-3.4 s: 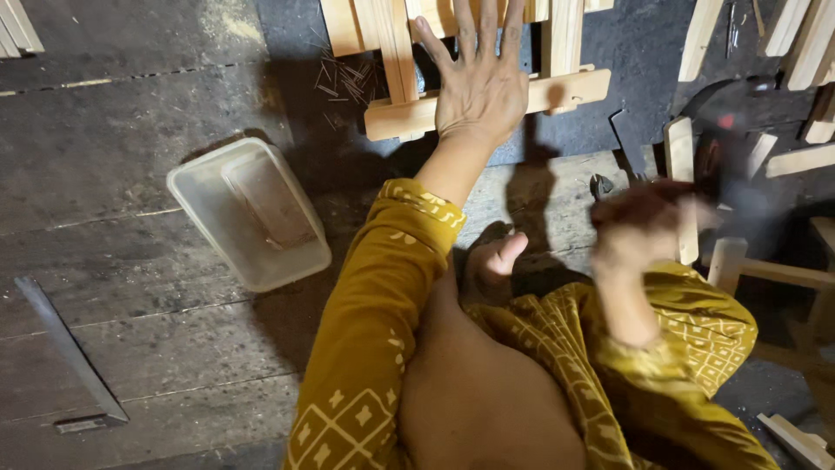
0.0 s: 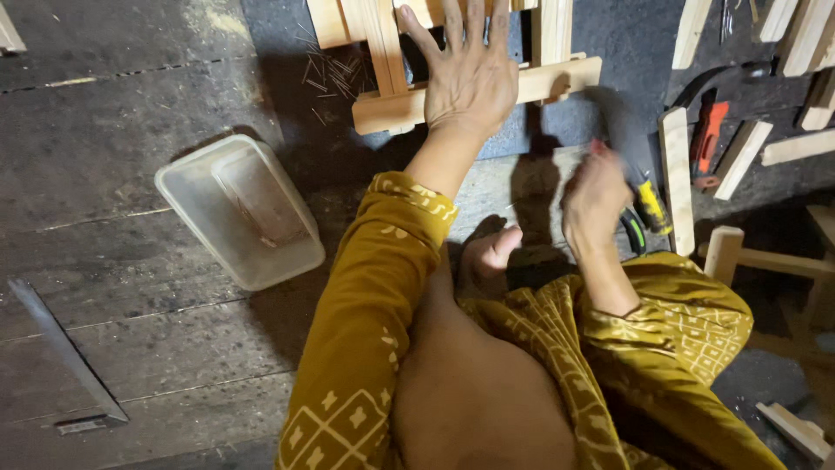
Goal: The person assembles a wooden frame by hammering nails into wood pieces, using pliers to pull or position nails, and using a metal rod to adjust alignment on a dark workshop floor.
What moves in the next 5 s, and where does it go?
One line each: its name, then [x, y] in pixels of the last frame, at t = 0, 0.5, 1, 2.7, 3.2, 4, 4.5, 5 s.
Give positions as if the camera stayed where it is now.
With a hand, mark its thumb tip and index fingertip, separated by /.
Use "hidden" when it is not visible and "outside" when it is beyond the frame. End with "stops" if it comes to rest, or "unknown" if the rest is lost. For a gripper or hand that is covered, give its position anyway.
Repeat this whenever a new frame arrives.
claw hammer with red and black handle: [613, 124] [599, 117] [597, 113] [729, 186] [637, 144] [585, 125] [617, 177] [661, 238]
left hand: [504, 56]/outside [505, 53]/outside [507, 55]/outside [505, 52]/outside [504, 52]/outside [496, 65]/outside [262, 198]/[259, 178] [269, 192]/[248, 174]
right hand: [622, 170]/[618, 174] [610, 169]/[599, 180] [599, 158]/[582, 163] [680, 201]/[638, 184] [622, 196]/[620, 190] [588, 165]/[580, 166] [613, 208]/[591, 214] [654, 265]/[616, 277]

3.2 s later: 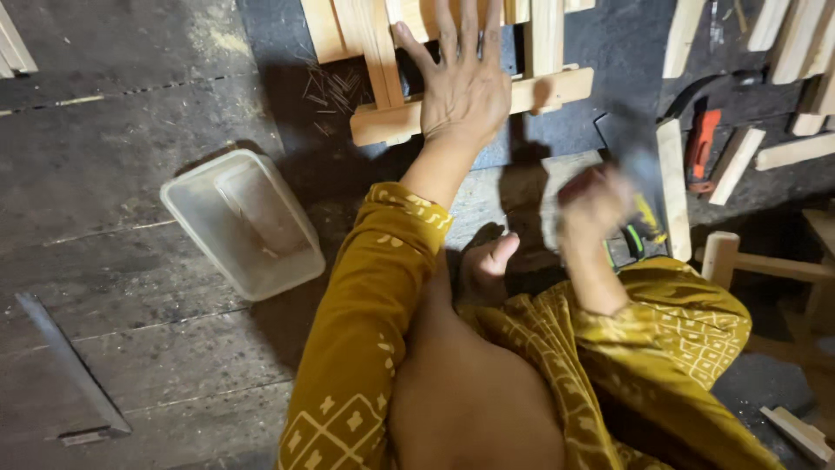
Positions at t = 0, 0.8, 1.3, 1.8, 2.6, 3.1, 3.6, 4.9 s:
claw hammer with red and black handle: [626, 150] [577, 133] [609, 183] [654, 241] [591, 272] [559, 222] [590, 206] [532, 153]
wooden frame with crosspiece: [463, 59] [463, 59] [463, 59] [463, 59] [463, 59] [463, 59] [463, 59] [400, 60]
left hand: [496, 65]/outside [488, 77]/outside [263, 208]/[260, 189] [270, 202]/[249, 186] [331, 125]/[341, 126] unknown
right hand: [613, 201]/[612, 196] [581, 171]/[573, 173] [607, 213]/[586, 220] [648, 268]/[612, 281] [575, 297]/[564, 284] [598, 241]/[582, 242] [575, 240]/[560, 249] [526, 189]/[506, 193]

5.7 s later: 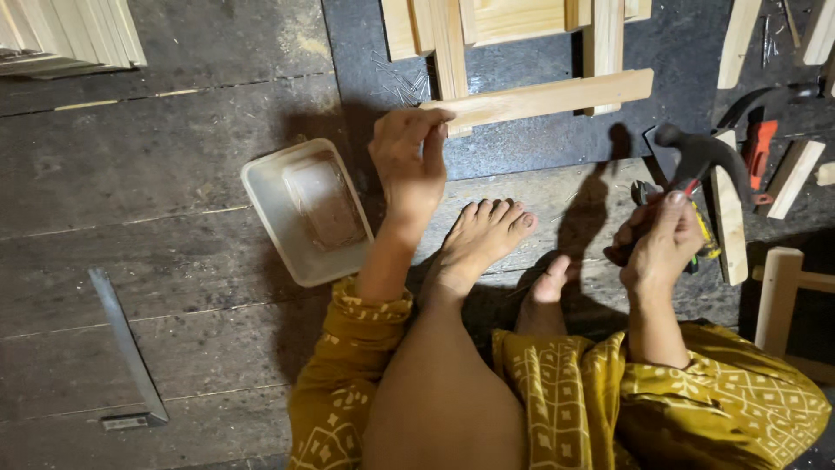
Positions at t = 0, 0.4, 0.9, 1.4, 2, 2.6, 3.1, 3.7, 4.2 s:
claw hammer with red and black handle: [693, 162] [674, 135] [653, 132] [656, 143] [652, 147] [624, 147] [533, 147] [495, 144] [619, 169]
left hand: [434, 120]/[447, 115] [425, 129]/[436, 121] [424, 127]/[435, 119] [419, 134]/[421, 119] [449, 118]/[458, 118] [444, 120]/[460, 122] [449, 125]/[451, 127] [440, 129]/[452, 125] [440, 122]/[428, 105]
right hand: [678, 192]/[648, 209] [650, 165]/[631, 180] [634, 165]/[613, 179] [640, 175]/[618, 190] [637, 180]/[619, 196] [610, 182]/[601, 204] [535, 186]/[535, 200] [506, 174]/[512, 175] [619, 204]/[603, 215]

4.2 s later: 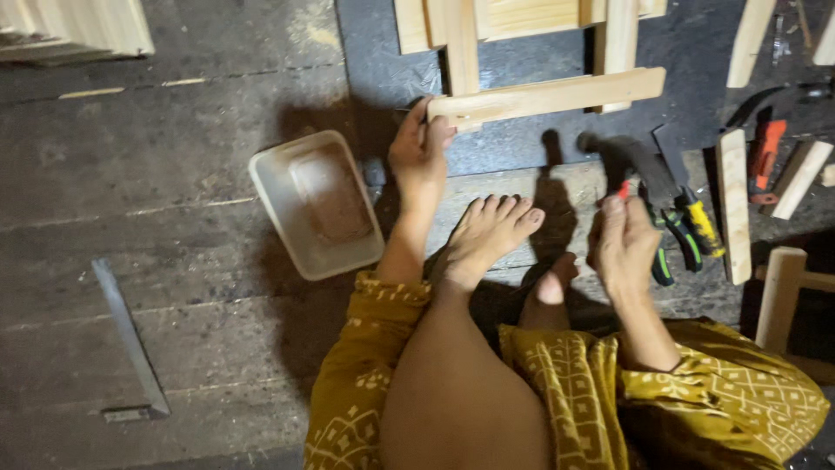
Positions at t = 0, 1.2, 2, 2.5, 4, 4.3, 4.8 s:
claw hammer with red and black handle: [624, 164] [549, 128] [523, 117] [545, 137] [551, 132] [582, 119] [554, 126]
wooden frame with crosspiece: [539, 59] [541, 61] [542, 68] [540, 69] [586, 71] stops
left hand: [445, 115]/[433, 98] [437, 115]/[436, 98] [436, 116]/[436, 100] [443, 114]/[440, 100] [474, 121]/[478, 98] [477, 118]/[476, 100] [480, 117]/[478, 100]
right hand: [623, 199]/[607, 211] [550, 173]/[540, 177] [533, 159]/[518, 164] [549, 199]/[531, 191] [576, 172]/[572, 199] [589, 161]/[581, 173] [563, 163]/[554, 164]

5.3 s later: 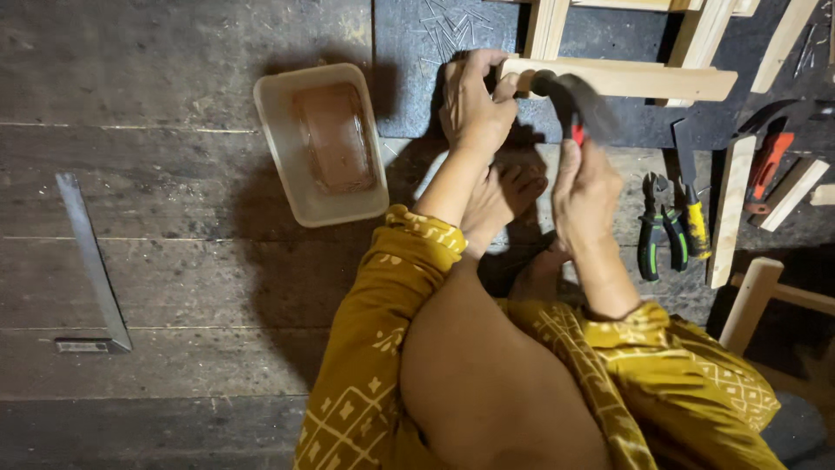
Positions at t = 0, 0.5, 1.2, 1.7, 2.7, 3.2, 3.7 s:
claw hammer with red and black handle: [574, 107] [571, 109] [632, 111] [604, 97] [584, 105] [570, 108] [571, 117]
right hand: [577, 149]/[573, 147] [575, 143]/[560, 157] [633, 163]/[612, 163] [611, 153]/[595, 156] [585, 143]/[572, 156] [573, 147]/[561, 161] [573, 165]/[570, 150]

